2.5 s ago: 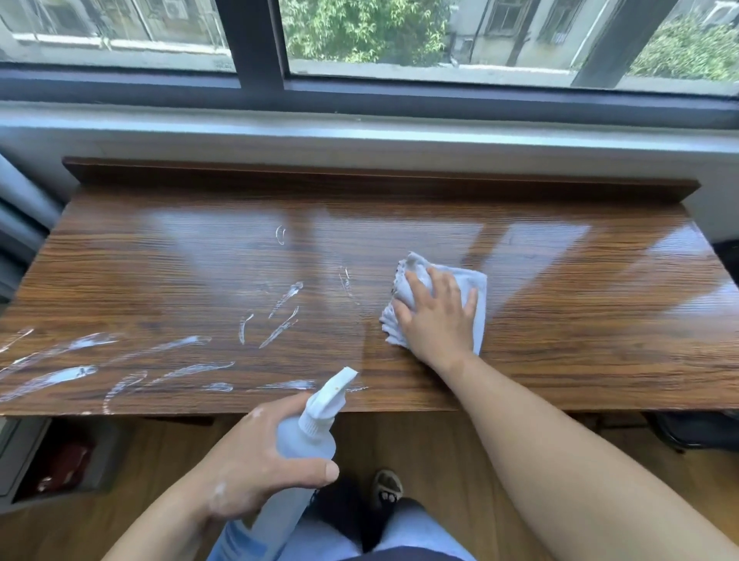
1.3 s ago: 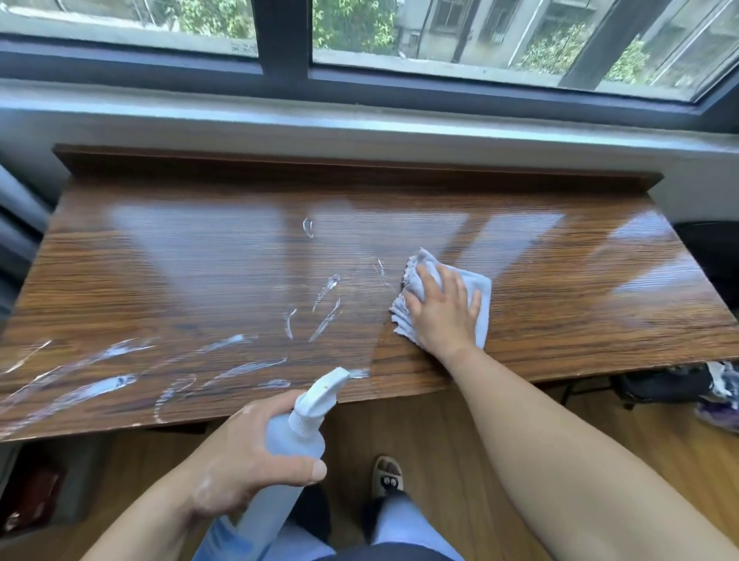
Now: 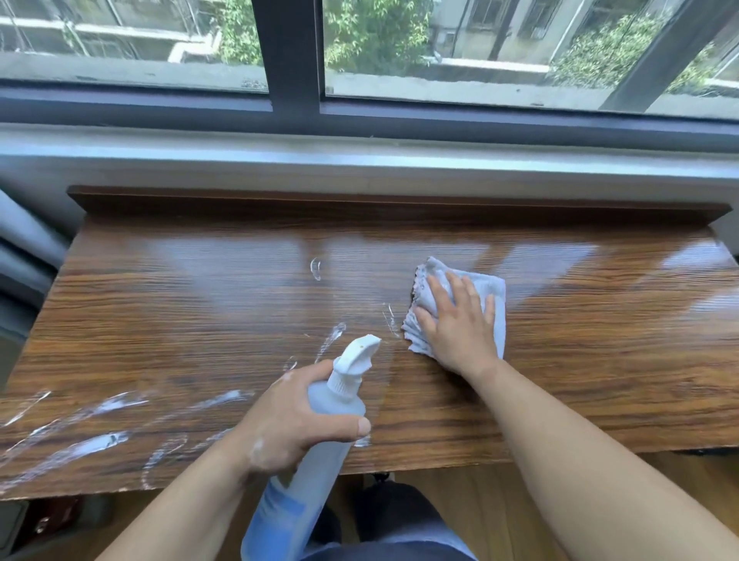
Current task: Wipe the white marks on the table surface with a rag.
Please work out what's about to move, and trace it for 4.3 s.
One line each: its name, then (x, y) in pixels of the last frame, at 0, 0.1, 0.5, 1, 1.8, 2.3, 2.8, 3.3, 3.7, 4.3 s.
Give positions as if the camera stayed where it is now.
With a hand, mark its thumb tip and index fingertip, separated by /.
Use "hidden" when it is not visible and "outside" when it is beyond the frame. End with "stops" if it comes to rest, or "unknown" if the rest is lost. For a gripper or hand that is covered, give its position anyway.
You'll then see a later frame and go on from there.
light grey folded rag: (456, 312) (459, 346) (431, 320) (433, 371) (410, 270) (414, 312) (359, 288) (384, 304) (409, 262) (401, 287)
white spray bottle with blue label: (314, 453) (318, 450) (322, 433) (319, 431) (324, 368) (275, 347) (210, 375) (215, 387) (240, 426) (226, 445)
left hand: (370, 431)/(364, 396) (372, 426)/(358, 401) (375, 409)/(369, 362) (369, 402)/(364, 363) (371, 326)/(351, 309) (320, 303)/(307, 291) (262, 336)/(263, 311) (267, 350)/(274, 320) (293, 403)/(291, 379) (281, 421)/(293, 375)
right hand: (419, 312)/(432, 281) (421, 347)/(428, 311) (396, 322)/(399, 293) (395, 382)/(391, 346) (377, 274)/(379, 249) (379, 322)/(376, 293) (344, 310)/(317, 291) (358, 319)/(342, 294) (378, 263)/(378, 236) (366, 287)/(367, 260)

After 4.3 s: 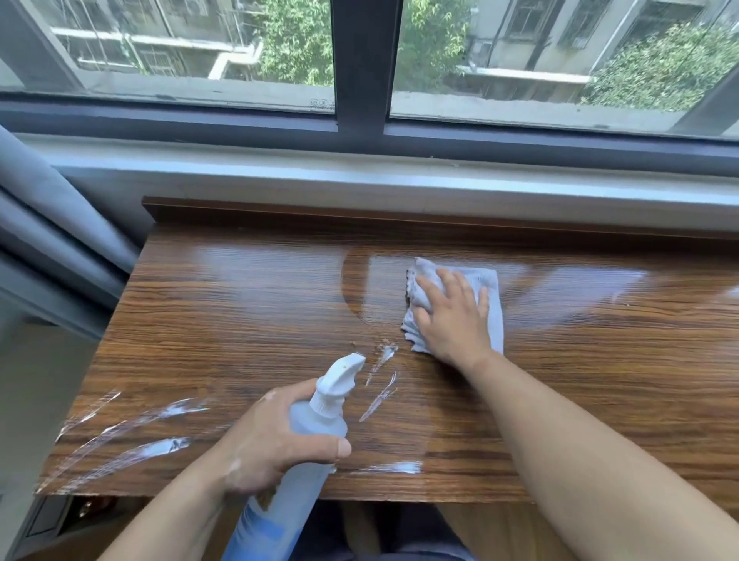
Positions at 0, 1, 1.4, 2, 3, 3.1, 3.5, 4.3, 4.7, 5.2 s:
light grey folded rag: (454, 310) (417, 348) (454, 336) (400, 325) (494, 401) (500, 414) (397, 417) (394, 338) (399, 426) (400, 440)
white spray bottle with blue label: (297, 470) (281, 493) (280, 506) (225, 522) outside outside outside (201, 559) (197, 554) (204, 554)
left hand: (353, 451)/(357, 400) (330, 485)/(344, 418) (332, 498)/(342, 432) (280, 518)/(307, 434) outside/(374, 544) outside/(367, 540) outside/(321, 491) (253, 552)/(281, 470) (249, 547)/(279, 463) (255, 551)/(278, 475)
right hand: (418, 308)/(418, 280) (386, 353)/(374, 321) (417, 331)/(429, 297) (361, 321)/(372, 291) (449, 410)/(463, 350) (455, 425)/(469, 363) (343, 428)/(366, 368) (344, 340)/(373, 300) (350, 436)/(367, 385) (363, 450)/(359, 407)

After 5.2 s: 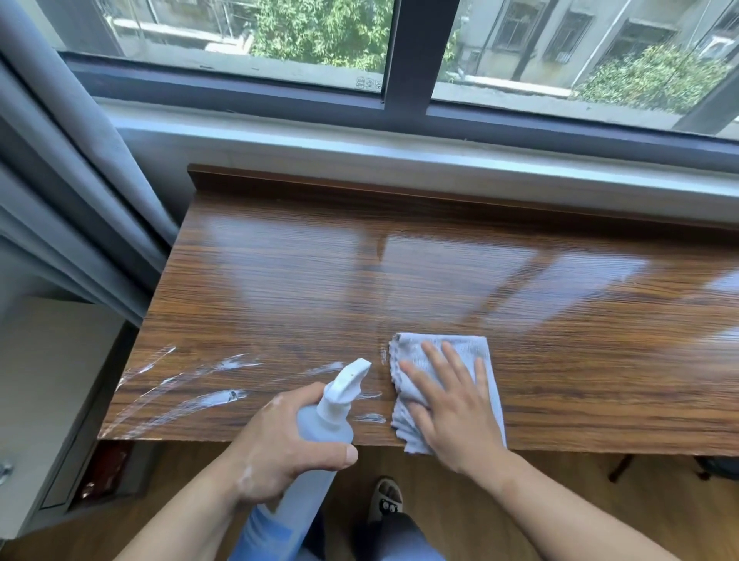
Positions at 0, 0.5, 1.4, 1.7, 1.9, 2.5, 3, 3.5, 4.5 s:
light grey folded rag: (445, 392) (414, 349) (451, 330) (440, 402) (390, 362) (386, 363) (400, 400) (365, 346) (380, 305)
white spray bottle with blue label: (305, 466) (319, 454) (302, 464) (268, 479) (249, 470) (221, 477) (221, 482) (198, 486) (210, 468)
left hand: (357, 459)/(358, 406) (369, 449)/(370, 385) (334, 486)/(343, 424) (297, 508)/(316, 450) (283, 492)/(307, 420) (265, 477)/(290, 403) (262, 480)/(281, 420) (241, 482)/(254, 433) (249, 482)/(272, 412)
right hand: (411, 401)/(403, 365) (385, 356)/(370, 328) (419, 329)/(413, 300) (405, 409)/(397, 375) (353, 367)/(348, 335) (349, 368)/(349, 338) (361, 409)/(361, 370) (326, 354)/(324, 321) (341, 301)/(349, 272)

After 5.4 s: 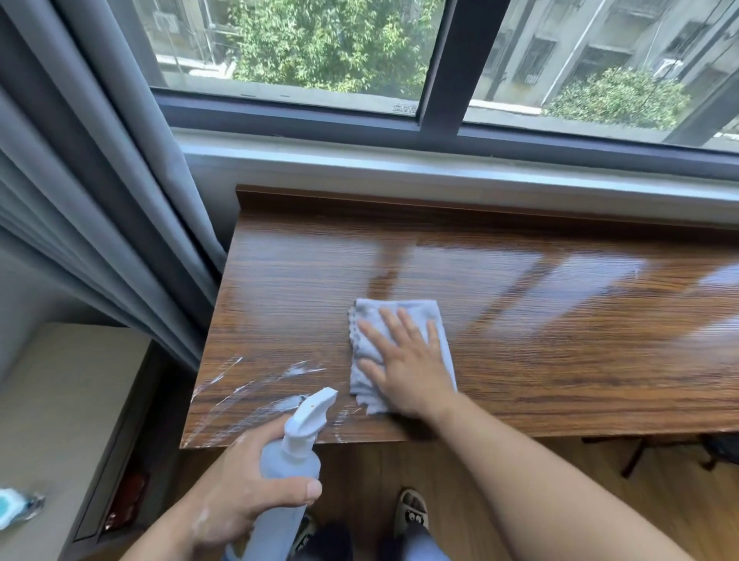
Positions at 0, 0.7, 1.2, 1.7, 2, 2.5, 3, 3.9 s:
light grey folded rag: (401, 355) (456, 382) (364, 365) (397, 398) (370, 390) (387, 395) (409, 345) (336, 337)
white spray bottle with blue label: (285, 484) (280, 507) (288, 501) (262, 508) (226, 515) (226, 504) (212, 509) (179, 485)
left hand: (329, 493)/(329, 424) (319, 515)/(326, 456) (338, 486)/(319, 442) (310, 499)/(303, 440) (275, 508)/(283, 444) (270, 499)/(286, 437) (257, 499)/(263, 448) (235, 464)/(249, 402)
right hand: (362, 358)/(364, 319) (417, 385)/(432, 341) (320, 379)/(324, 336) (350, 420)/(360, 365) (325, 407)/(340, 353) (344, 414)/(356, 360) (366, 349)/(384, 309) (294, 343)/(305, 303)

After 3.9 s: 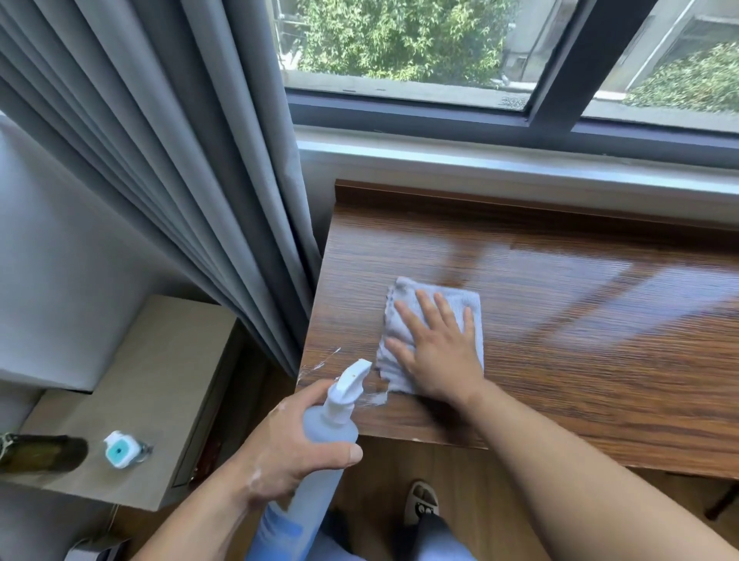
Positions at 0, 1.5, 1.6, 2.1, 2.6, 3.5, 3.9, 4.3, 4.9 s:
light grey folded rag: (431, 338) (426, 366) (437, 391) (438, 394) (375, 390) (349, 319) (379, 390) (367, 389) (417, 317)
white spray bottle with blue label: (312, 466) (317, 442) (315, 435) (259, 472) (203, 485) (174, 474) (187, 460) (212, 452) (278, 415)
left hand: (362, 455)/(367, 396) (350, 458)/(357, 394) (348, 450)/(351, 387) (288, 489)/(290, 450) (225, 512)/(249, 449) (205, 483)/(230, 416) (224, 464)/(247, 405) (253, 458)/(276, 399) (321, 408)/(324, 360)
right hand: (390, 340)/(399, 300) (383, 370)/(394, 327) (389, 401)/(400, 358) (391, 405)/(401, 364) (329, 405)/(339, 362) (308, 318)/(323, 285) (338, 399)/(348, 360) (318, 395)/(336, 353) (374, 314)/(388, 281)

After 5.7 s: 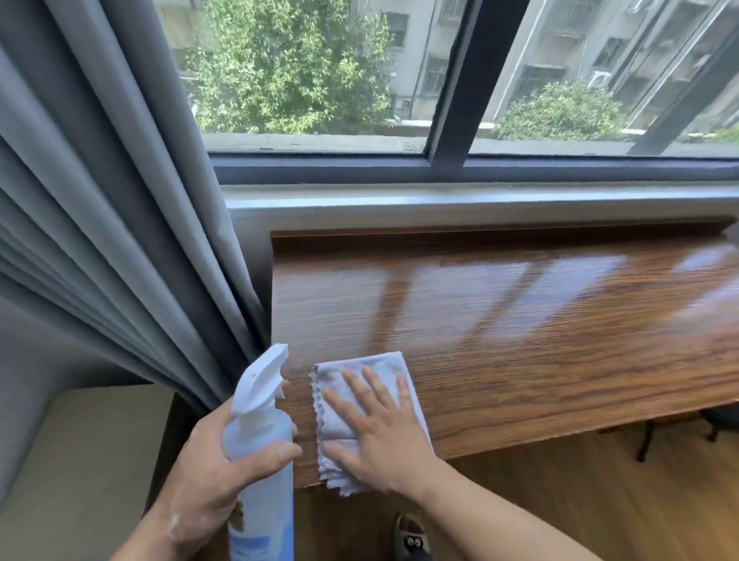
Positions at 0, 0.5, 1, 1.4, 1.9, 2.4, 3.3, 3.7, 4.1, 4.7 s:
light grey folded rag: (368, 421) (426, 402) (423, 406) (513, 387) (605, 353) (650, 315) (720, 267) (729, 259) stops
white spray bottle with blue label: (260, 463) (247, 473) (368, 440) (554, 382) (646, 321) (693, 250) (736, 207) (731, 200) outside (695, 209)
left hand: (297, 456)/(289, 399) (296, 508)/(297, 412) (402, 467)/(387, 402) (619, 389)/(544, 346) (687, 321)/(653, 287) (726, 263)/(698, 229) outside/(715, 194) outside/(720, 186) outside/(719, 188) (714, 241)/(689, 223)
right hand: (324, 444)/(327, 395) (458, 390)/(477, 354) (451, 410)/(446, 373) (537, 388)/(525, 352) (623, 357)/(612, 322) (664, 320)/(654, 289) (737, 269)/(725, 246) outside/(733, 237) outside/(734, 239) outside

